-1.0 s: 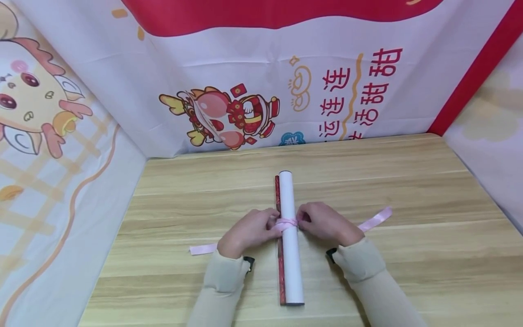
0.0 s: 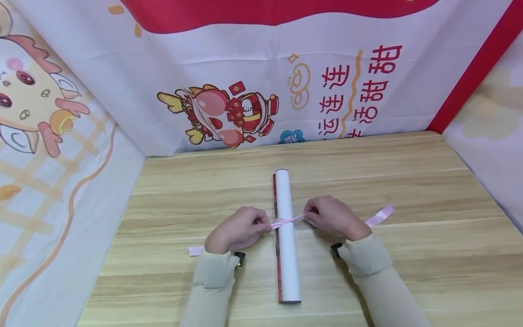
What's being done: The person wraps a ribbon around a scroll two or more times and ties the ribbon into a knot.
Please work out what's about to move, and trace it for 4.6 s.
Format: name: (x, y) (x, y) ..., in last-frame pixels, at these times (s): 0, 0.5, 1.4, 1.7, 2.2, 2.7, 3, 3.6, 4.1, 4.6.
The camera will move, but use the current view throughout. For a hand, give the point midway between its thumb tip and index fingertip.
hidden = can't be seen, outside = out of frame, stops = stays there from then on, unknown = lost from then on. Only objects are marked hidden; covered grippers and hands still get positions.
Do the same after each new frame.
left hand: (266, 229) (264, 232) (263, 231) (258, 239) (264, 252) (271, 241) (281, 216) (282, 195) (279, 195) (278, 192)

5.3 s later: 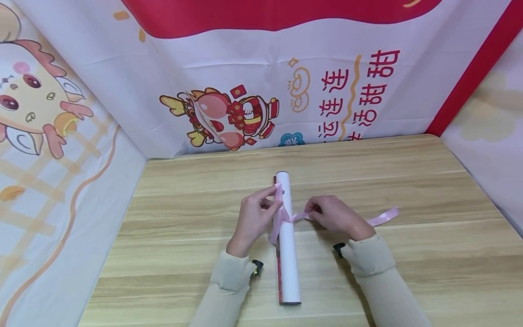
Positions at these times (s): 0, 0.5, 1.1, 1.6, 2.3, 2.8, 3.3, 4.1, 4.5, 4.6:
right hand: (304, 213) (306, 212) (306, 212) (306, 211) (306, 211) (305, 211) (305, 211) (324, 210) (321, 221) (319, 224)

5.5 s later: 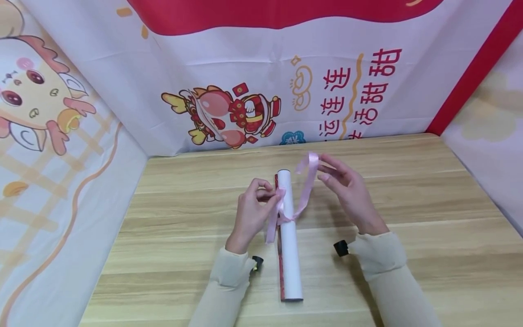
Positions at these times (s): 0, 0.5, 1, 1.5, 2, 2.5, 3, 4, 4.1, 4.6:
left hand: (274, 191) (274, 193) (273, 193) (275, 194) (270, 193) (271, 195) (275, 197) (273, 206) stops
right hand: (317, 164) (307, 193) (286, 173) (290, 147) (268, 188) (284, 191) (291, 231) (243, 246) (247, 252) (277, 263)

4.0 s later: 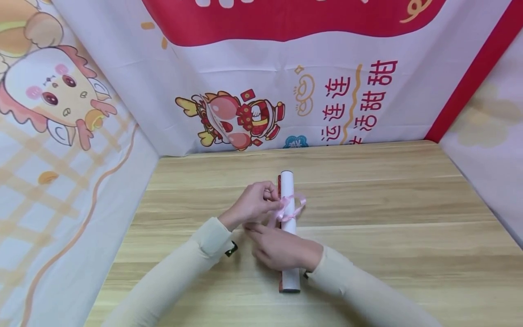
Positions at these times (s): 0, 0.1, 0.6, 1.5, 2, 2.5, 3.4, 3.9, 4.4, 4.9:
right hand: (247, 238) (250, 243) (277, 251) (302, 230) (284, 233) (299, 234) (287, 232) (290, 221) (285, 210) (284, 209)

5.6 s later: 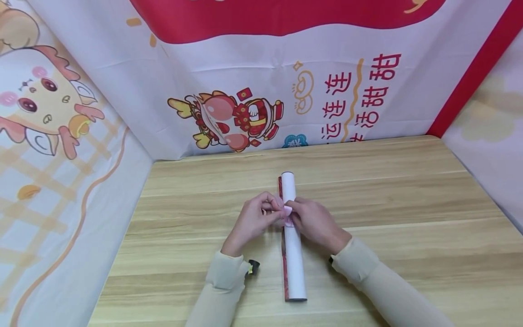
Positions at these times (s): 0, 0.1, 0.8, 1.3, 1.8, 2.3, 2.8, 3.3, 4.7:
left hand: (277, 211) (277, 211) (274, 211) (273, 213) (271, 218) (269, 221) (269, 222) (266, 228) unknown
right hand: (281, 211) (282, 211) (287, 209) (294, 208) (304, 203) (309, 202) (303, 209) (310, 210) unknown

